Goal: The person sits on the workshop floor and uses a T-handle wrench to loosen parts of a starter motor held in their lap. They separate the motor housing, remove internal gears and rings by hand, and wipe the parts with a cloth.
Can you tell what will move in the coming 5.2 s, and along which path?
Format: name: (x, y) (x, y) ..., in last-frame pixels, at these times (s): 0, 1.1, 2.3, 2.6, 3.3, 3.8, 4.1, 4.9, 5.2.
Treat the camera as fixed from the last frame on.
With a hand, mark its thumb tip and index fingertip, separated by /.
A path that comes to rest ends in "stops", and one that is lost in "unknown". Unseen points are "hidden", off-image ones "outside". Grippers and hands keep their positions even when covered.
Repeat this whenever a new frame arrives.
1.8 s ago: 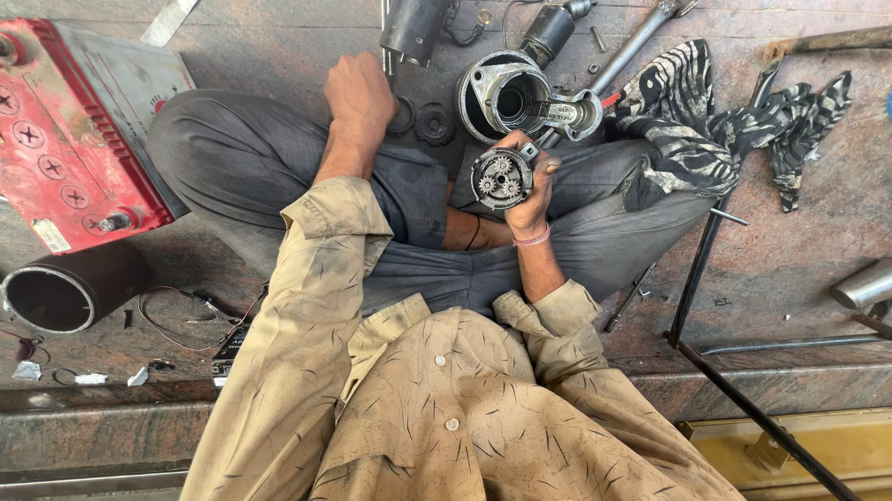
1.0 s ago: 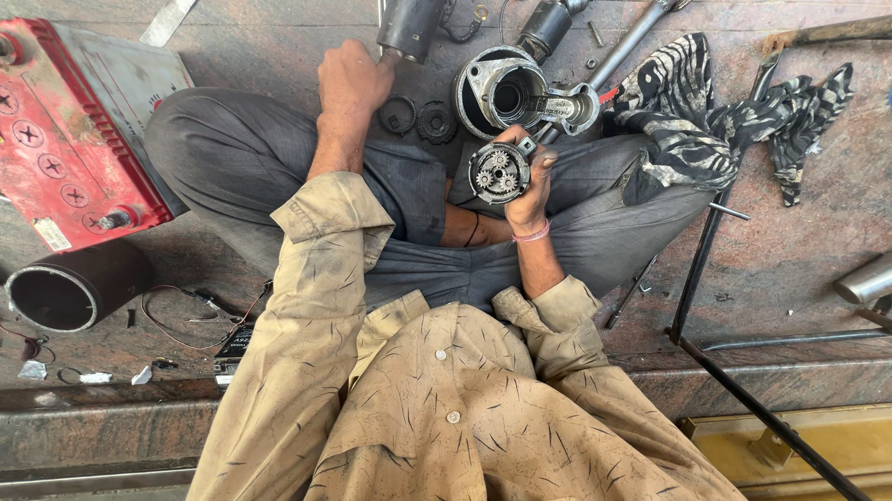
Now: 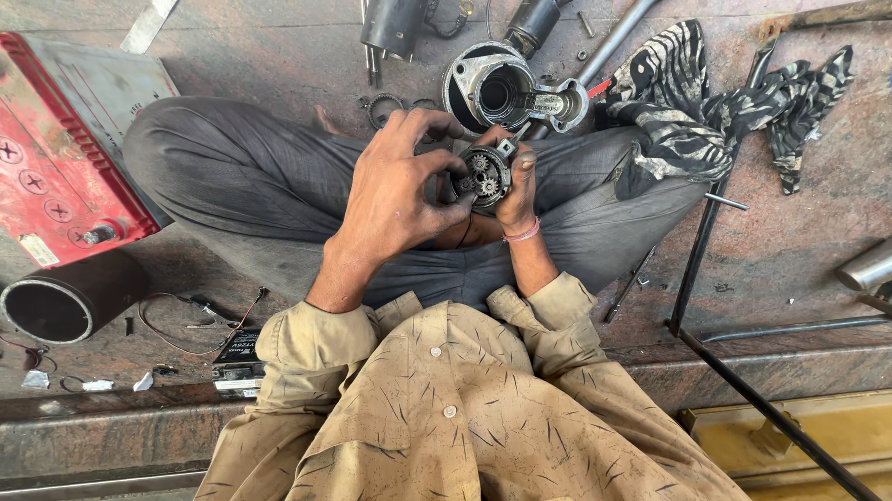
round planetary gear carrier assembly: (482, 175) (482, 175) (480, 174) (477, 177) (475, 176) (475, 176) (478, 174) (433, 150) (392, 129)
small metal planet gears: (479, 177) (460, 170) (467, 188) (372, 122) hidden hidden hidden (402, 72) (402, 72)
left hand: (466, 202)/(457, 173) (471, 172)/(455, 160) (473, 207)/(478, 175) (370, 126)/(379, 109) (421, 64)/(413, 63) (389, 26)/(404, 57) (398, 37)/(405, 53) (471, 185)/(441, 113) (428, 139)/(427, 112)
right hand: (535, 163)/(478, 162) (525, 162)/(473, 160) (520, 162)/(471, 163) (529, 160)/(471, 161) (526, 160)/(468, 160) (525, 161)/(469, 161) (530, 156)/(470, 157) (507, 166)/(459, 104) (475, 192)/(438, 131)

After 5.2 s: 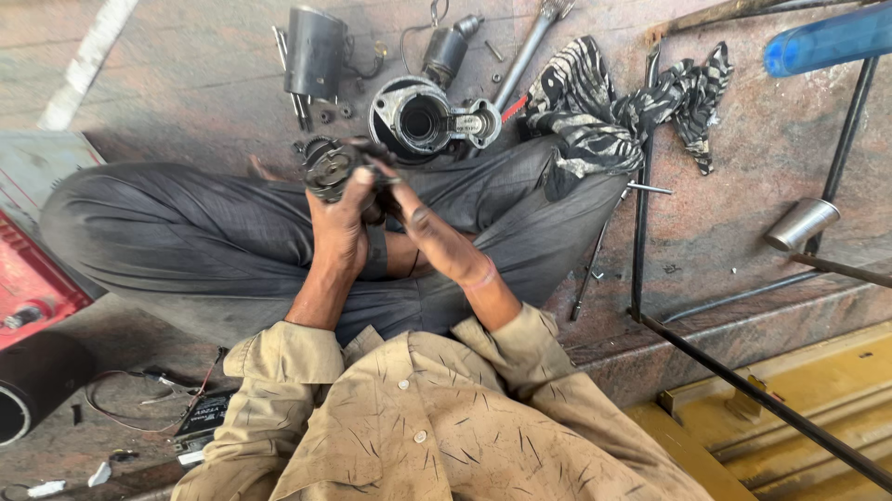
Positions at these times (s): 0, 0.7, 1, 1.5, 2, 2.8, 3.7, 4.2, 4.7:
round planetary gear carrier assembly: (332, 168) (345, 82) (314, 89) (371, 113) (407, 138) (429, 162) (434, 187) (439, 189) (441, 176)
black and white patterned cloth: (613, 111) (615, 112) (609, 117) (631, 105) (591, 107) (439, 78) (445, 92) (420, 98) (438, 93)
left hand: (369, 173)/(365, 148) (401, 108)/(364, 64) (371, 109)/(335, 72) (423, 139)/(382, 81) (449, 168)/(418, 98) (449, 178)/(428, 152) (449, 239)/(462, 181) (452, 238)/(462, 186) (463, 211)/(455, 151)
right hand: (421, 216)/(378, 164) (727, 64)/(745, 67) (724, 88)/(727, 90) (801, 34)/(818, 28) (637, 120)/(646, 107) (420, 186)/(427, 165) (475, 184)/(478, 175) (435, 218)/(451, 152) (441, 179)/(476, 155)

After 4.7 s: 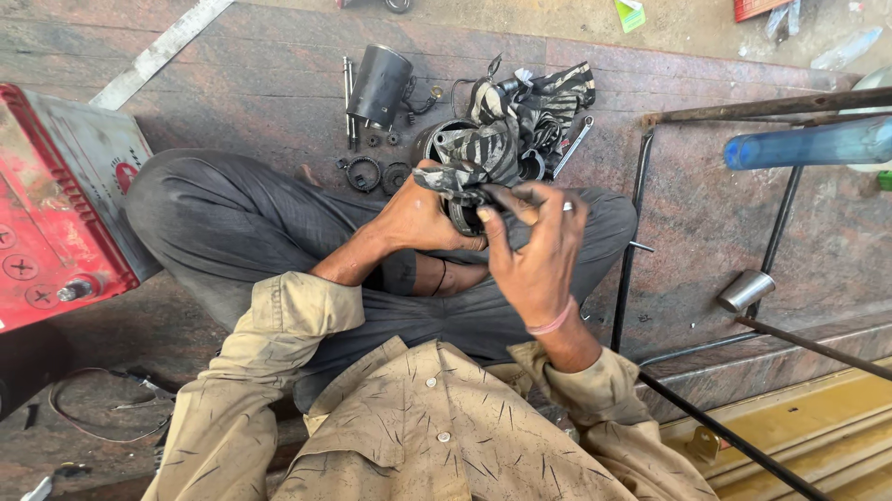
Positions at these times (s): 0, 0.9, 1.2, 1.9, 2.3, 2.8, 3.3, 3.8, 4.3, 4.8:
round planetary gear carrier assembly: (468, 209) (470, 219) (469, 210) (456, 212) (458, 198) (455, 201) (449, 192) (453, 200) (456, 206) (451, 198)
black and white patterned cloth: (509, 136) (515, 127) stops
left hand: (484, 242)/(484, 188) (480, 263)/(485, 213) (482, 248)/(485, 199) (465, 222)/(475, 181) (473, 215)/(470, 167) (470, 215)/(468, 164) (463, 203)/(459, 158) (463, 215)/(461, 170) stops
right hand: (483, 210)/(517, 194) (478, 198)/(486, 182) (524, 185)/(526, 179) (479, 212)/(490, 211) (510, 199)/(521, 181) (483, 214)/(484, 201) (472, 232)/(480, 211) (464, 235)/(473, 222) (461, 226)/(468, 216) (490, 221)/(481, 211)

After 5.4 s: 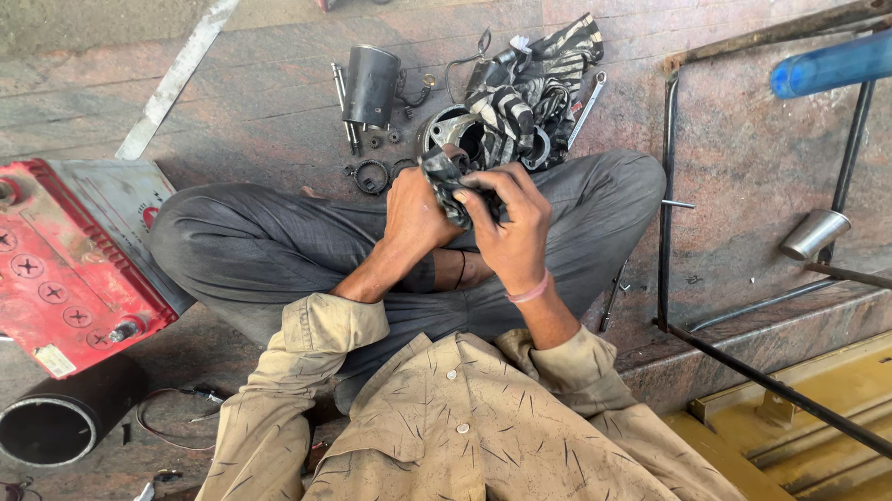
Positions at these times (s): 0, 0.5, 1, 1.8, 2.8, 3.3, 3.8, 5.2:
round planetary gear carrier assembly: (449, 191) (473, 200) (477, 225) (466, 219) (467, 213) (463, 212) (463, 202) (461, 201)
black and white patterned cloth: (513, 114) (531, 109) (520, 114) (516, 129) (515, 124) (510, 128) (513, 116) (516, 117)
left hand: (473, 202)/(463, 161) (495, 240)/(487, 190) (485, 262)/(494, 216) (478, 252)/(481, 206) (485, 249)/(478, 176) (483, 236)/(478, 173) (476, 215)/(473, 165) (476, 209)/(471, 166)
right hand: (457, 189)/(468, 178) (573, 156)/(578, 141) (494, 198)/(494, 184) (467, 259)/(468, 229) (460, 245)/(466, 206) (463, 279)/(470, 217) (470, 253)/(487, 202) (476, 201)/(496, 192)

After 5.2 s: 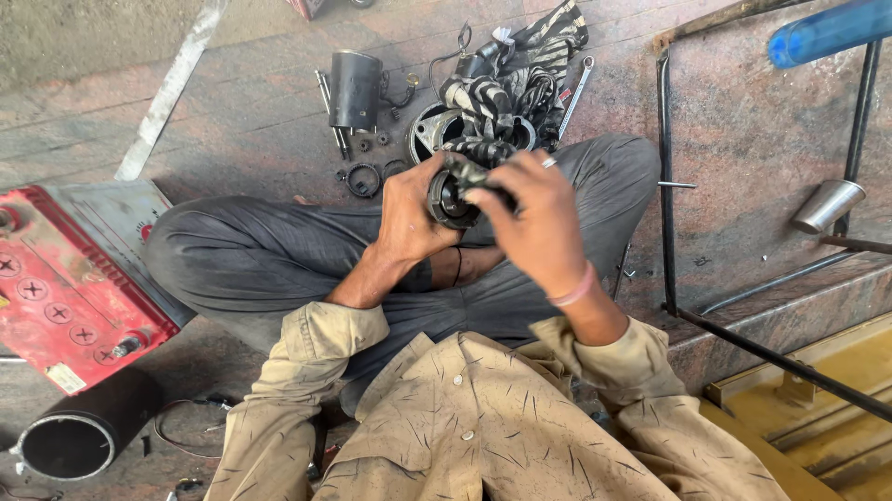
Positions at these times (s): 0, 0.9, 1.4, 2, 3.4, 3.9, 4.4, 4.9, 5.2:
round planetary gear carrier assembly: (454, 198) (463, 217) (459, 222) (458, 230) (467, 223) (465, 224) (464, 215) (370, 144) (337, 123)
black and white patterned cloth: (502, 109) (503, 117) (498, 122) (501, 124) (502, 114) (504, 116) (504, 112) (632, 94) (709, 112)
left hand: (470, 204)/(462, 162) (484, 253)/(493, 195) (468, 267)/(480, 210) (475, 275)/(483, 220) (477, 248)/(483, 198) (470, 256)/(483, 208) (479, 238)/(483, 193) (436, 161)/(388, 114) (409, 146)/(351, 95)
right hand: (468, 196)/(488, 186) (515, 224)/(506, 218) (473, 273)/(459, 241) (481, 299)/(465, 243) (470, 240)/(476, 218) (512, 226)/(510, 234) (483, 224)/(483, 207) (800, 162)/(809, 160) (855, 215)/(861, 209)

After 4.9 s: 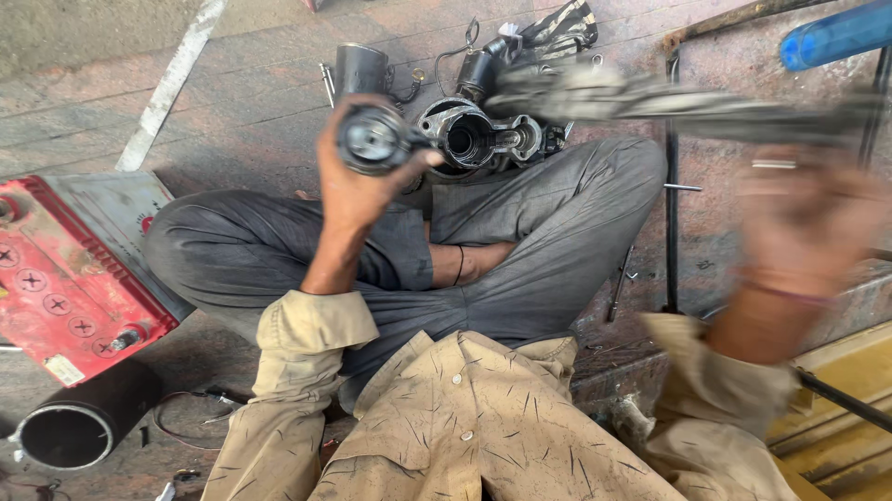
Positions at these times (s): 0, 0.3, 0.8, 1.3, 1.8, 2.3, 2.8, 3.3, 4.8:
round planetary gear carrier assembly: (374, 139) (340, 117) (338, 105) (462, 165) (434, 148) (411, 126) (378, 119) (431, 142) (446, 164)
black and white patterned cloth: (641, 95) (718, 114) (660, 103) stops
silver starter motor end housing: (467, 138) (467, 138) (467, 138) (467, 138) (467, 138) (471, 133) (469, 134) (496, 86) (491, 100)
left hand: (439, 158)/(392, 109) (412, 143)/(355, 89) (402, 134)/(342, 73) (477, 216)/(472, 127) (462, 188)/(424, 91) (443, 157)/(397, 98) (417, 143)/(374, 99) (451, 152)/(424, 110) (454, 182)/(437, 132)
right hand: (809, 169)/(819, 167) (863, 223)/(869, 217) (524, 206)/(526, 188) (527, 145)/(505, 133) (492, 179)/(545, 122) (461, 184)/(490, 93) (441, 184)/(446, 119) (474, 138)/(481, 62) (620, 33)/(612, 40)

